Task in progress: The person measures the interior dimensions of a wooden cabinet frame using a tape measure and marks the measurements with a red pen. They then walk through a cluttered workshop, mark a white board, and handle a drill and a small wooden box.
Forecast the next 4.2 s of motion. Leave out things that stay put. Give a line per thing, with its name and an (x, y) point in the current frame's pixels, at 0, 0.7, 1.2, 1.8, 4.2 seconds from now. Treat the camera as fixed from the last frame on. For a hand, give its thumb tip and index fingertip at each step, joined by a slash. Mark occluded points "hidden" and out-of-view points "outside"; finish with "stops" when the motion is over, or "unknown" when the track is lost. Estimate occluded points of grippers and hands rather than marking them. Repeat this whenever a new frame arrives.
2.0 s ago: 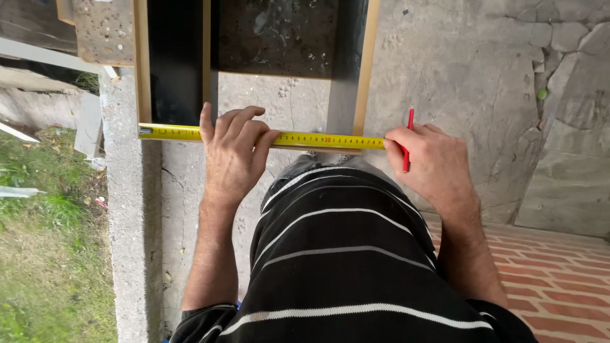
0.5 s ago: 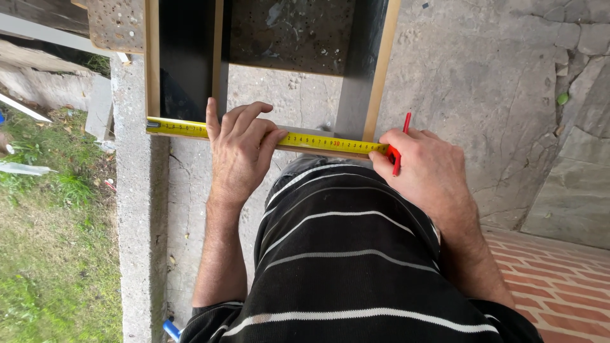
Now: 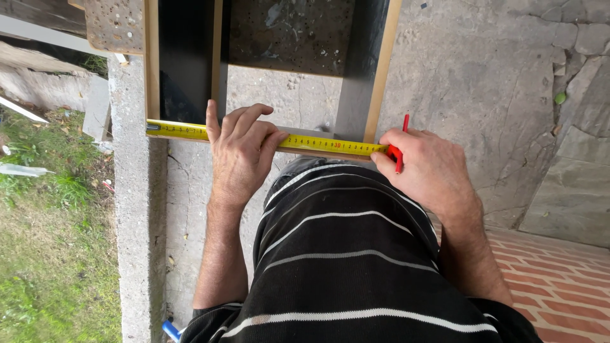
red tape measure with yellow blade: (297, 142) (298, 143) (298, 145) (402, 128) outside
red pen: (402, 144) (405, 144) (405, 146) (487, 129) outside
left hand: (285, 134)/(276, 136) (287, 134)/(277, 137) (287, 137)/(277, 139) (396, 128)/(395, 123) outside
right hand: (375, 158)/(386, 147) (377, 159)/(388, 148) (377, 160)/(387, 151) (455, 141)/(461, 129) outside

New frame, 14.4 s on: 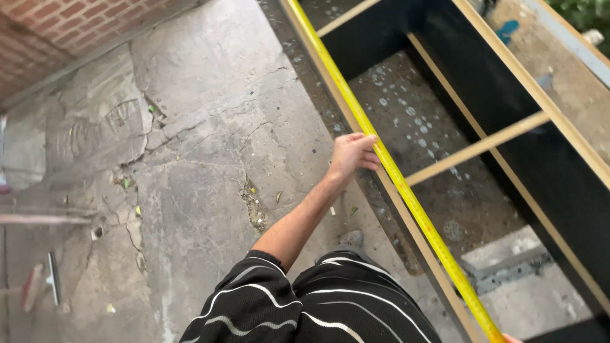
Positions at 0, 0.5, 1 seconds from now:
red tape measure with yellow blade: (393, 171) (433, 265) (430, 274)
left hand: (373, 136)/(377, 142) (337, 106)/(343, 108) (322, 93)/(337, 101)
right hand: (539, 337)/(546, 322) outside outside

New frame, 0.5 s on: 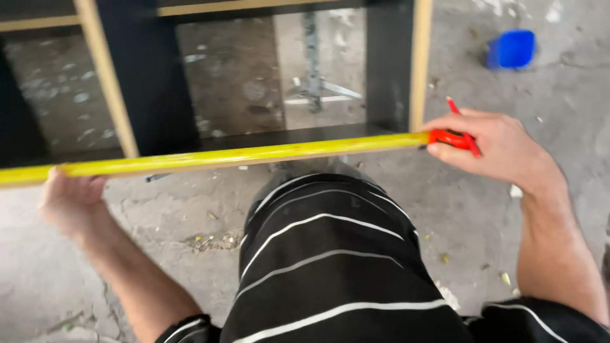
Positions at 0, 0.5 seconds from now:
red tape measure with yellow blade: (257, 154) (271, 155)
left hand: (53, 176)/(61, 168) (25, 191)/(52, 169)

